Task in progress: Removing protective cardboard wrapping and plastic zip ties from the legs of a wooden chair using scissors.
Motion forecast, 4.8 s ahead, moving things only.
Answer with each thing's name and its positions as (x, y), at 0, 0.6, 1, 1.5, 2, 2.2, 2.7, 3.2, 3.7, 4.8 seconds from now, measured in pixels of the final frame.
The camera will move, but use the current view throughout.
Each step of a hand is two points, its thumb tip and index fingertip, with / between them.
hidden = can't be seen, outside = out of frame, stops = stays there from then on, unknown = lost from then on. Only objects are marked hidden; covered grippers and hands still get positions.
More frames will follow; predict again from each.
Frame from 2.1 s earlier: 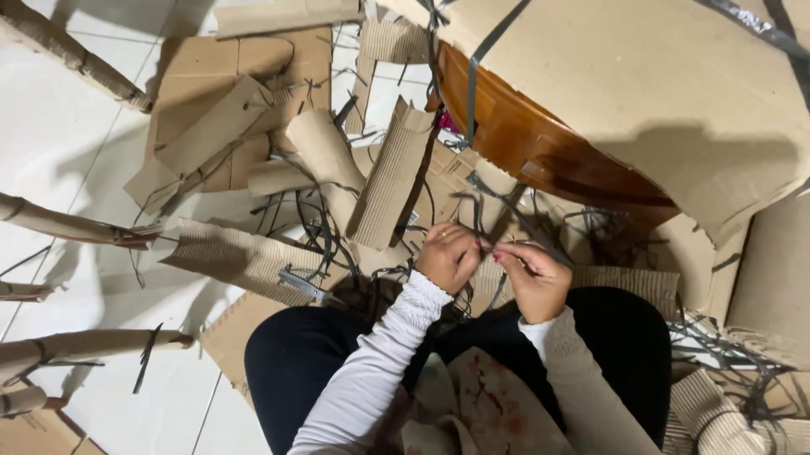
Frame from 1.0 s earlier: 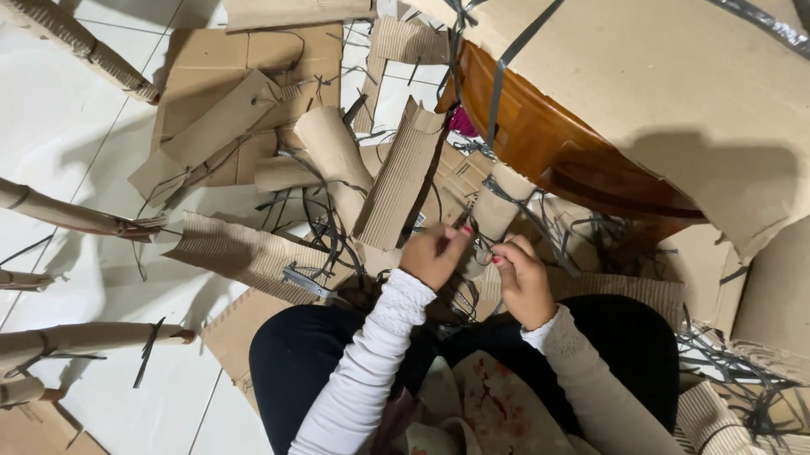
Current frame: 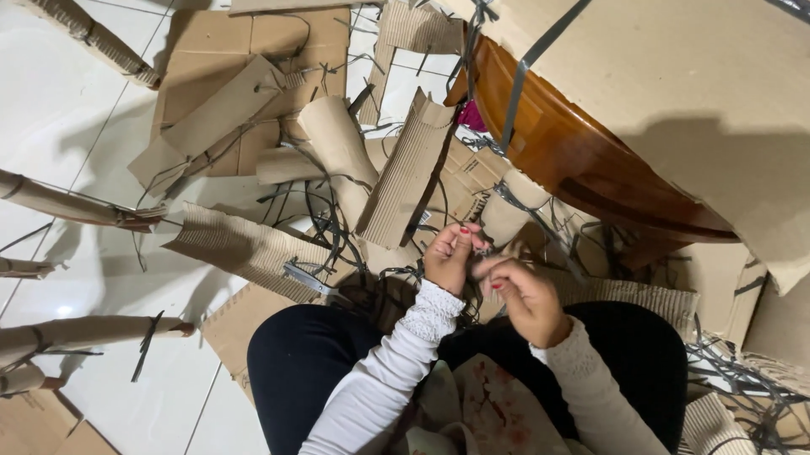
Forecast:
black plastic tie string: (482, 246) (478, 233) (500, 234) (511, 248) (508, 240) (504, 240) (506, 240) (502, 236) (499, 239) (482, 236)
left hand: (464, 225)/(477, 226) (445, 212)/(457, 219) (487, 239)/(482, 229) (505, 246)/(504, 237) (496, 240)/(499, 241) (496, 237)/(494, 242) (493, 248)/(501, 231) (486, 248)/(476, 210) (493, 245)/(479, 217) (428, 334)/(420, 313)
right hand: (484, 274)/(478, 279) (518, 240)/(523, 245) (515, 234)/(511, 243) (512, 272)/(517, 275) (522, 246)/(514, 241) (518, 246)/(510, 245) (515, 251)/(508, 242) (509, 236)/(502, 233) (503, 246)/(505, 237) (467, 309)/(467, 303)

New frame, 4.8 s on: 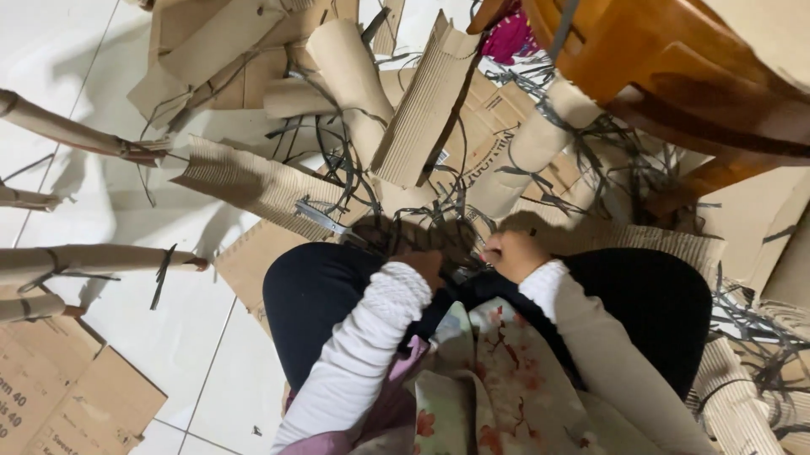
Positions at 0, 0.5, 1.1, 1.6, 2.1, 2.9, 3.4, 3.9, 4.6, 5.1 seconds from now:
black plastic tie string: hidden (463, 231) (474, 217) (497, 200) (506, 214) (545, 218) (511, 171) (503, 195) (506, 205) (490, 227)
left hand: (446, 278)/(437, 258) (452, 282)/(443, 279) (464, 220)/(463, 218) (449, 196)/(458, 204) (444, 210)/(441, 210) (452, 238)/(436, 223) (451, 173)/(447, 155) (465, 176)/(462, 176) (440, 196)/(442, 194) (470, 236)/(469, 232)
right hand: (485, 257)/(485, 251) (473, 228)/(476, 227) (482, 225)/(489, 215) (549, 201)/(548, 220) (565, 216)/(568, 213) (647, 180)/(649, 175) (557, 148)/(562, 161) (534, 176)/(522, 183) (527, 196)/(543, 203) (514, 223)/(516, 221)

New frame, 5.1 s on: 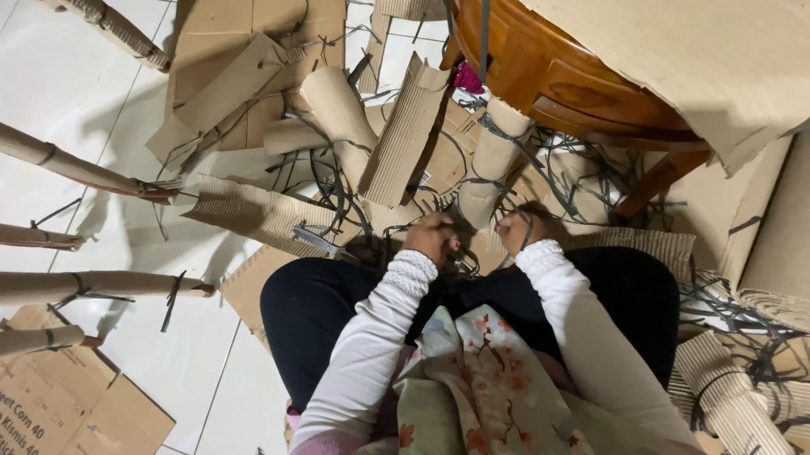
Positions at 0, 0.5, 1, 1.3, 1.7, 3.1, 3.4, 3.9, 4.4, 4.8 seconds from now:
left hand: (456, 240)/(455, 236) (474, 238)/(489, 225) (480, 229)/(486, 229) (472, 218)/(468, 218) (458, 209)/(451, 210) (433, 220)/(432, 215) (427, 215)/(420, 209) (441, 212)/(445, 211) (477, 225)/(474, 221) (483, 227)/(478, 220)
right hand: (499, 226)/(501, 225) (492, 252)/(494, 250) (488, 231)/(486, 216) (480, 229)/(478, 227) (472, 240)/(474, 243) (485, 230)/(489, 224) (497, 221)/(498, 221) (502, 213)/(502, 212) (506, 212)/(507, 212) (501, 225)/(500, 221)

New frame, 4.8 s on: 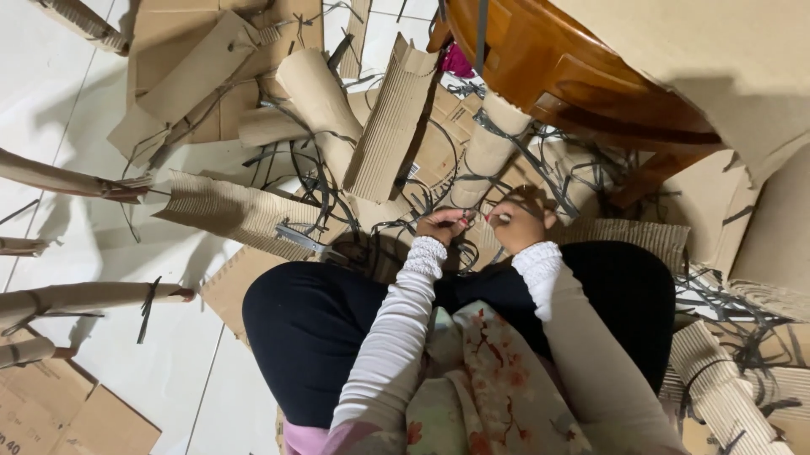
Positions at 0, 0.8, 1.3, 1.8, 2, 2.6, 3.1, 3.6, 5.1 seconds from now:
black plastic tie string: (473, 215) (472, 214) (468, 215) (467, 213) (465, 214) (461, 228) (468, 216) (469, 212) (441, 223)
left hand: (472, 217)/(467, 209) (473, 215)/(464, 208) (472, 215)/(465, 208) (467, 214)/(463, 210) (466, 215)/(463, 212) (465, 221)/(460, 215) (466, 222)/(463, 212) (466, 217)/(465, 208) (418, 223)/(417, 206)
right hand: (491, 217)/(490, 212) (481, 221)/(484, 222) (472, 219)/(473, 211) (469, 212)/(471, 205) (468, 212)/(473, 206) (466, 217)/(469, 213) (470, 219)/(470, 216) (470, 212)/(474, 212) (465, 246)/(469, 233)

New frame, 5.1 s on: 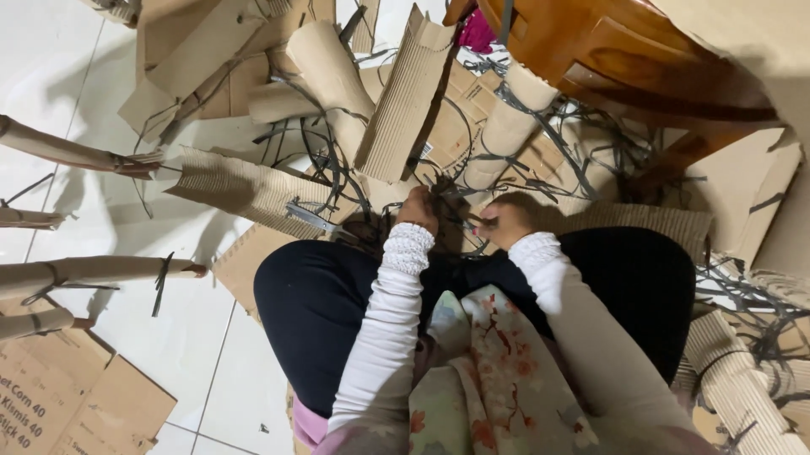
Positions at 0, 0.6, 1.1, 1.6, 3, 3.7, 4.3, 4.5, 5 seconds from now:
black plastic tie string: (453, 206) (458, 187) (458, 187) (458, 187) (458, 187) (458, 187) hidden hidden hidden
wide black plastic strip: hidden (467, 236) (467, 253) (470, 248) (432, 226) (417, 191) (398, 151) (428, 173) (445, 193)
metal scissors: (316, 221) (316, 221) (316, 221) (316, 221) (406, 201) (394, 195) (385, 190) stops
left hand: (430, 206)/(429, 189) (468, 235)/(469, 230) (428, 234)/(433, 237) (447, 250)/(446, 253) (393, 216)/(378, 214) (359, 175)/(340, 166) (389, 169)/(378, 150) (430, 191)/(424, 184) (438, 185)/(442, 180)
right hand: (477, 231)/(482, 218) (473, 235)/(473, 231) (474, 255)/(467, 261) (449, 230)/(447, 218) (421, 240)/(429, 227) (361, 189)/(365, 173) (403, 188)/(401, 185) (424, 208)/(431, 202) (454, 197)/(449, 195)

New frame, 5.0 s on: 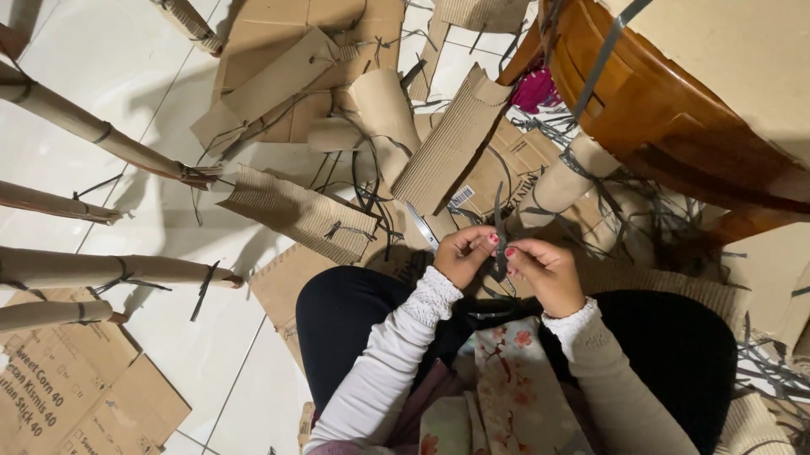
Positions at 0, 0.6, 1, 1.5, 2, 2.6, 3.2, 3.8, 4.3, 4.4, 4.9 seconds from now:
left hand: (495, 236)/(498, 232) (502, 230)/(505, 226) (503, 234)/(506, 229) (515, 242)/(517, 235) (505, 233)/(503, 226) (513, 237)/(507, 225) (498, 238)/(499, 233) (504, 233)/(501, 232) (513, 232)/(510, 225) (507, 230)/(507, 223) (512, 239)/(506, 230)
right hand: (510, 250)/(505, 247) (509, 246)/(508, 240) (510, 240)/(513, 233) stops

